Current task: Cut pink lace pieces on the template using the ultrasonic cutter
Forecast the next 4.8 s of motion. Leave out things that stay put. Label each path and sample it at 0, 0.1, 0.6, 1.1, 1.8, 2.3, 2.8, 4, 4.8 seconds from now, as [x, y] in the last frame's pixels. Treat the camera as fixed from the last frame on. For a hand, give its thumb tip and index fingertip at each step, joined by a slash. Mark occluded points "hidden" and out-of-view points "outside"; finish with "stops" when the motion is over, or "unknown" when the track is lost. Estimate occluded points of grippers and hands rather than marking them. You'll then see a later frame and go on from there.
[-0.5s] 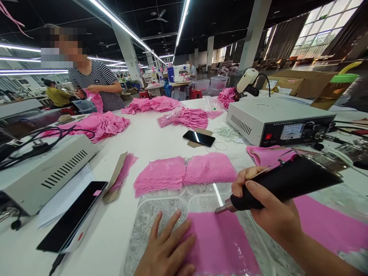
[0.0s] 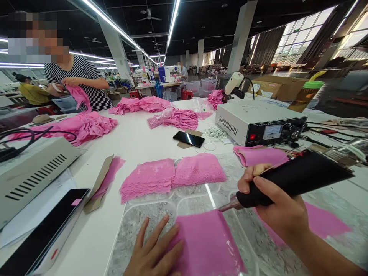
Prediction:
black handheld ultrasonic cutter: [290, 180] [291, 179] [290, 178] [309, 185] [303, 184] [320, 191] [318, 193] [332, 155] [330, 154]
left hand: [179, 266]/[182, 243] [179, 265]/[182, 242] [178, 264]/[180, 242] outside outside outside outside [319, 253]/[294, 229] [294, 232]/[296, 226]
right hand: [251, 177]/[256, 177] [254, 177]/[259, 177] [252, 175]/[257, 179] [270, 184]/[273, 183] [267, 183]/[271, 184] [285, 196]/[280, 196] [281, 201]/[277, 201] [295, 156]/[293, 155] [300, 153]/[294, 154]

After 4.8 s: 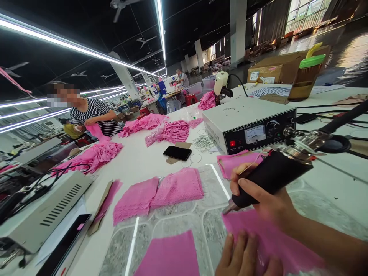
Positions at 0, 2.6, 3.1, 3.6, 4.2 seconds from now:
black handheld ultrasonic cutter: [270, 176] [279, 191] [276, 189] [316, 168] [309, 175]
right hand: [238, 178]/[242, 176] [251, 199]/[250, 196] [248, 200]/[249, 197] [267, 175]/[271, 175] [264, 176]/[268, 178]

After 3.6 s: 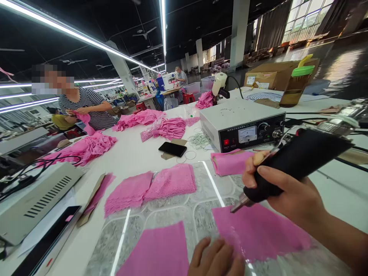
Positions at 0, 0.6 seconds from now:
black handheld ultrasonic cutter: [296, 163] [291, 169]

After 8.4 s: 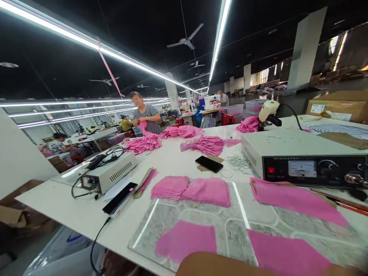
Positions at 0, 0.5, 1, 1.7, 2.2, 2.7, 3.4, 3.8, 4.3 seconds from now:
pink lace and fabric panel: [189, 239] [189, 239] [189, 239] [189, 239] [186, 237] [183, 236] [172, 186] hidden hidden
pink lace and fabric panel: [285, 253] [274, 232] [222, 224] [205, 239] [204, 243] [195, 227] [184, 185] hidden hidden

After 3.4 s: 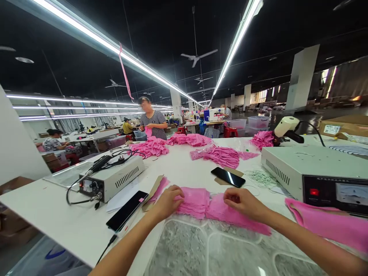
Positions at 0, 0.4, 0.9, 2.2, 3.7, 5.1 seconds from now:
sheer pink lace piece: hidden [228, 208] [223, 207] [224, 269] [237, 260] [237, 260]
sheer pink lace piece: hidden hidden hidden hidden [239, 213] outside
left hand: [187, 202]/[187, 196] [219, 210]/[219, 204] [218, 199]/[216, 194] [195, 257]/[198, 261] [221, 206]/[217, 197] outside
right hand: [223, 202]/[225, 206] [253, 224]/[248, 225] [242, 220]/[245, 221] [255, 273]/outside [217, 199]/[218, 199] unknown

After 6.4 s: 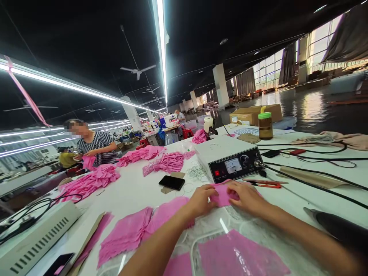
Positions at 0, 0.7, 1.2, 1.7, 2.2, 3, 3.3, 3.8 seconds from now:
plain pink fabric piece: [225, 193] [228, 186] [226, 185] [226, 187] [223, 238] [222, 238] [233, 238] [234, 240]
left hand: [221, 202]/[220, 194] [220, 196]/[220, 191] [222, 196]/[220, 190] [218, 191]/[219, 189] [215, 258]/[222, 267] outside outside outside
right hand: [226, 197]/[229, 196] [231, 194]/[234, 201] [228, 195]/[231, 201] [237, 193]/[233, 194] [262, 242]/[256, 255] [265, 241]/[254, 247] [274, 237]/[274, 246] [282, 253]/[296, 268]

